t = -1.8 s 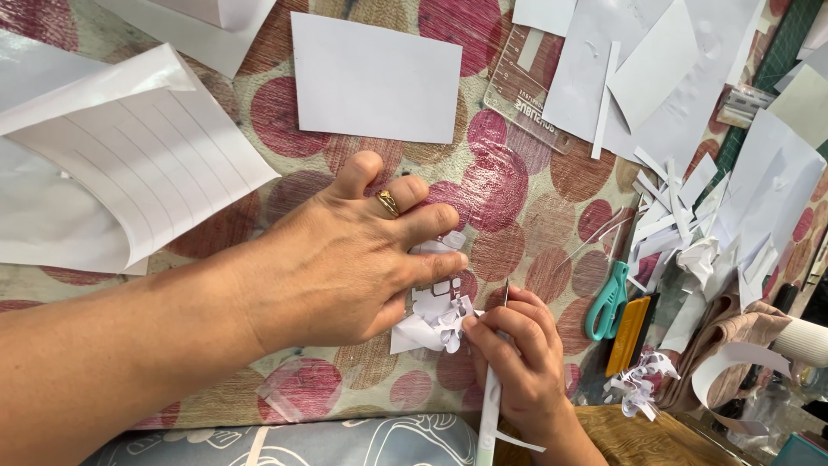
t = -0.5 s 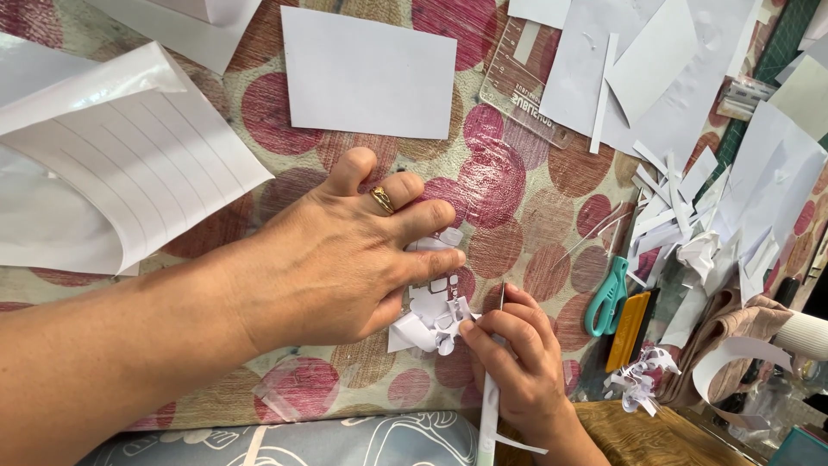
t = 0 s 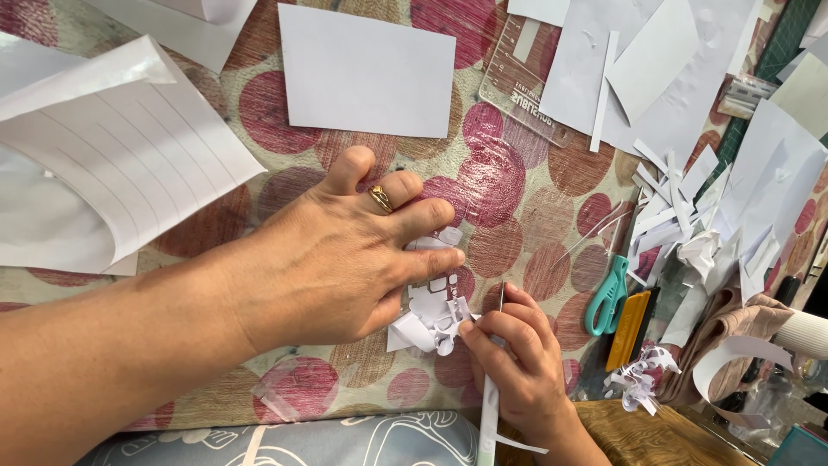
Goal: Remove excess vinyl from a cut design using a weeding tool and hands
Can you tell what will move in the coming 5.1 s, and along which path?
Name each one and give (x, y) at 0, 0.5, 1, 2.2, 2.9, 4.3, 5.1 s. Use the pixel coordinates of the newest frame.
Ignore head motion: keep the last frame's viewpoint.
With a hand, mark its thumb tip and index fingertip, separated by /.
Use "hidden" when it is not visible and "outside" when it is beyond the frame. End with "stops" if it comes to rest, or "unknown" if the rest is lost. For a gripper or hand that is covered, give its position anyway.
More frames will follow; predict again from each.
white weeding pen with green end: (490, 395) (490, 395) (490, 395) (491, 397) (557, 402) (600, 328) (528, 396)
white excess vinyl of the cut design: (440, 328) (440, 328) (440, 328) (451, 335) (462, 327) stops
left hand: (405, 308)/(456, 258) (404, 305)/(454, 260) (406, 305)/(457, 256) (359, 316)/(449, 306) (423, 330)/(446, 309) (429, 334)/(432, 321) (427, 331)/(448, 313)
right hand: (472, 334)/(463, 329) (474, 342)/(462, 331) (469, 337)/(462, 328) (469, 335)/(466, 325) (531, 383)/(547, 342) (490, 312)/(502, 306) (491, 331)/(495, 316)

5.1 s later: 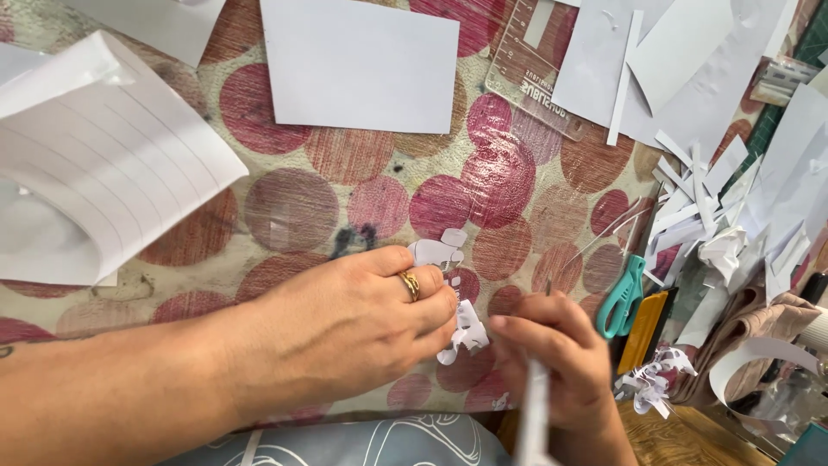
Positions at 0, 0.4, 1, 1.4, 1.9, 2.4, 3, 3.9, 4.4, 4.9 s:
white weeding pen with green end: (534, 408) (503, 406) (511, 409) (620, 403) (625, 318) (624, 325) stops
left hand: (427, 338)/(450, 317) (430, 330)/(427, 321) (429, 332)/(444, 319) (428, 326)/(423, 316) (417, 333)/(431, 316) stops
right hand: (496, 336)/(500, 321) (481, 342)/(469, 323) (479, 345)/(473, 325) (584, 378)/(558, 317) (495, 307)/(511, 304) stops

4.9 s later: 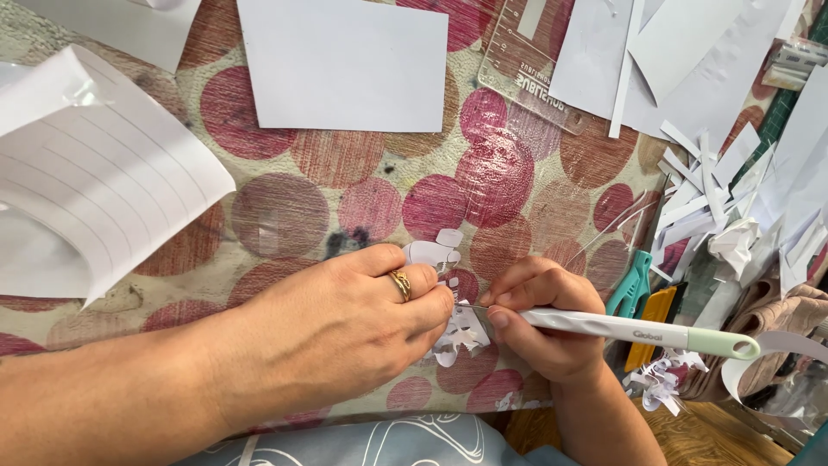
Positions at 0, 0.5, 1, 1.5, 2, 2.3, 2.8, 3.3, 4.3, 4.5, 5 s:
white weeding pen with green end: (624, 329) (624, 319) (616, 290) (613, 270) (608, 261) (608, 254) (608, 256) (609, 259) (611, 263) stops
right hand: (491, 313)/(505, 309) (488, 308)/(505, 306) (491, 295)/(506, 296) (493, 286)/(504, 287) (488, 286)/(504, 288) (496, 277)/(502, 287) (494, 277)/(502, 288) (495, 277)/(499, 285) (494, 282)/(502, 285) stops

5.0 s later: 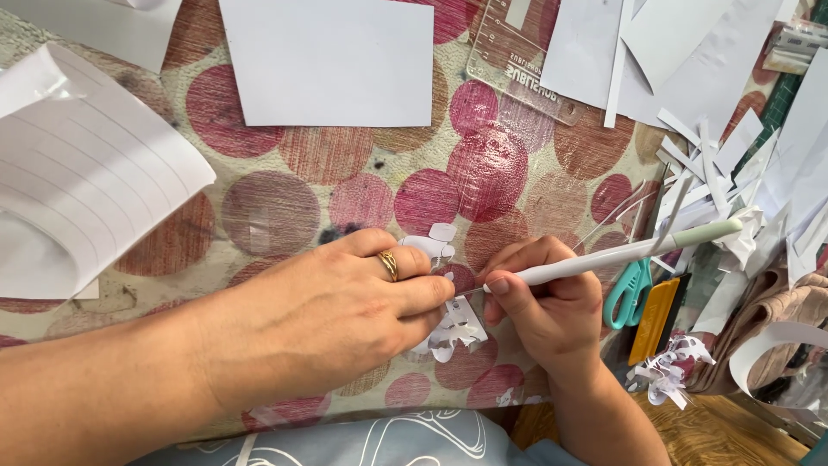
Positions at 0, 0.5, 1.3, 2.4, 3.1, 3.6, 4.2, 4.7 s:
white weeding pen with green end: (608, 258) (609, 266) (613, 302) (613, 294) (604, 260) (613, 333) (606, 337) (601, 325)
right hand: (493, 275)/(501, 282) (488, 284)/(496, 283) (492, 303)/(496, 295) (494, 299)/(503, 290) (491, 280)/(506, 278) (485, 319)/(501, 311) (499, 323)/(501, 325) (496, 327)/(515, 315)

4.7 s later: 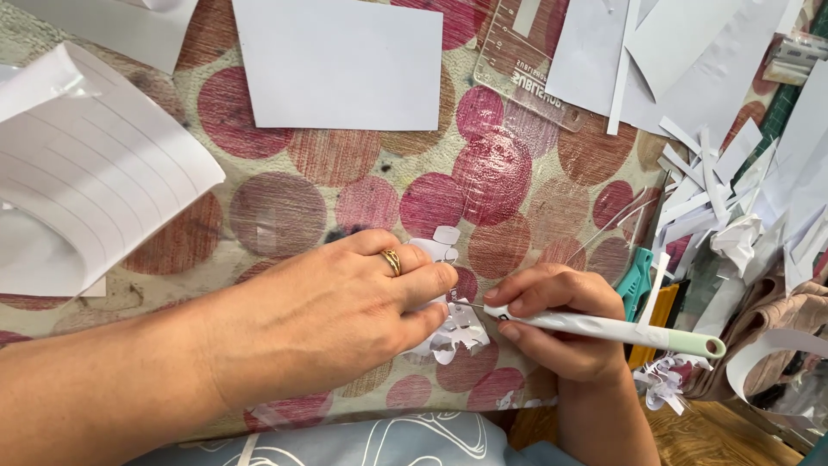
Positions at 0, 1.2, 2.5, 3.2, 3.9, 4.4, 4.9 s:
white weeding pen with green end: (604, 329) (605, 287) (600, 258) (612, 264) (507, 409) stops
white excess vinyl of the cut design: (457, 331) (457, 331) (457, 331) (457, 331) (440, 336) stops
right hand: (500, 329)/(519, 317) (509, 299)/(522, 290) (512, 259)/(517, 279) (536, 267)/(543, 280) (469, 332)/(460, 321) (467, 332)/(460, 323) (465, 336)/(458, 328)

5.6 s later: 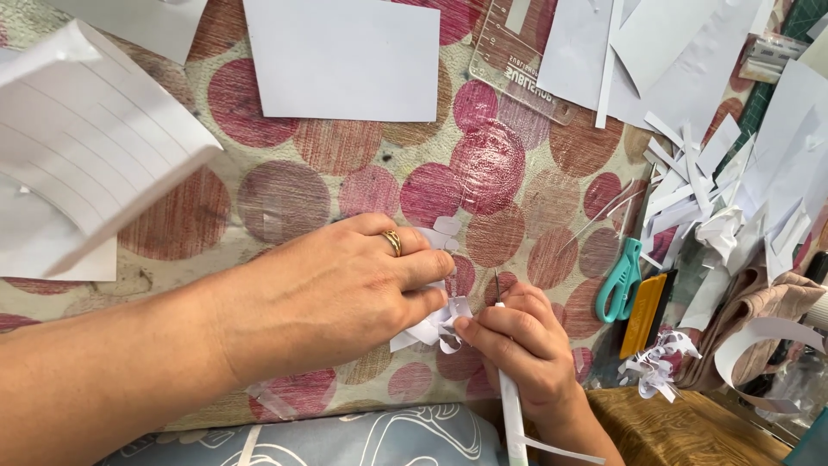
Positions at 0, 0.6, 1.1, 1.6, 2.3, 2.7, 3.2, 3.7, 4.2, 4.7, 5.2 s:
white weeding pen with green end: (510, 396) (511, 401) (510, 404) (510, 406) (511, 413) (515, 415) (604, 407) (615, 312) stops
left hand: (424, 312)/(422, 303) (421, 313)/(424, 304) (421, 312)/(425, 305) (420, 315)/(425, 305) (417, 314)/(429, 303) (419, 314)/(428, 304) (406, 306)/(424, 303) (405, 317)/(435, 298) (412, 315)/(438, 299) stops
right hand: (469, 333)/(460, 321) (471, 337)/(462, 327) (471, 341)/(461, 335) (473, 348)/(460, 339) (474, 354)/(460, 348) (473, 365)/(466, 354) (593, 400)/(569, 348) (498, 293)/(516, 300) stops

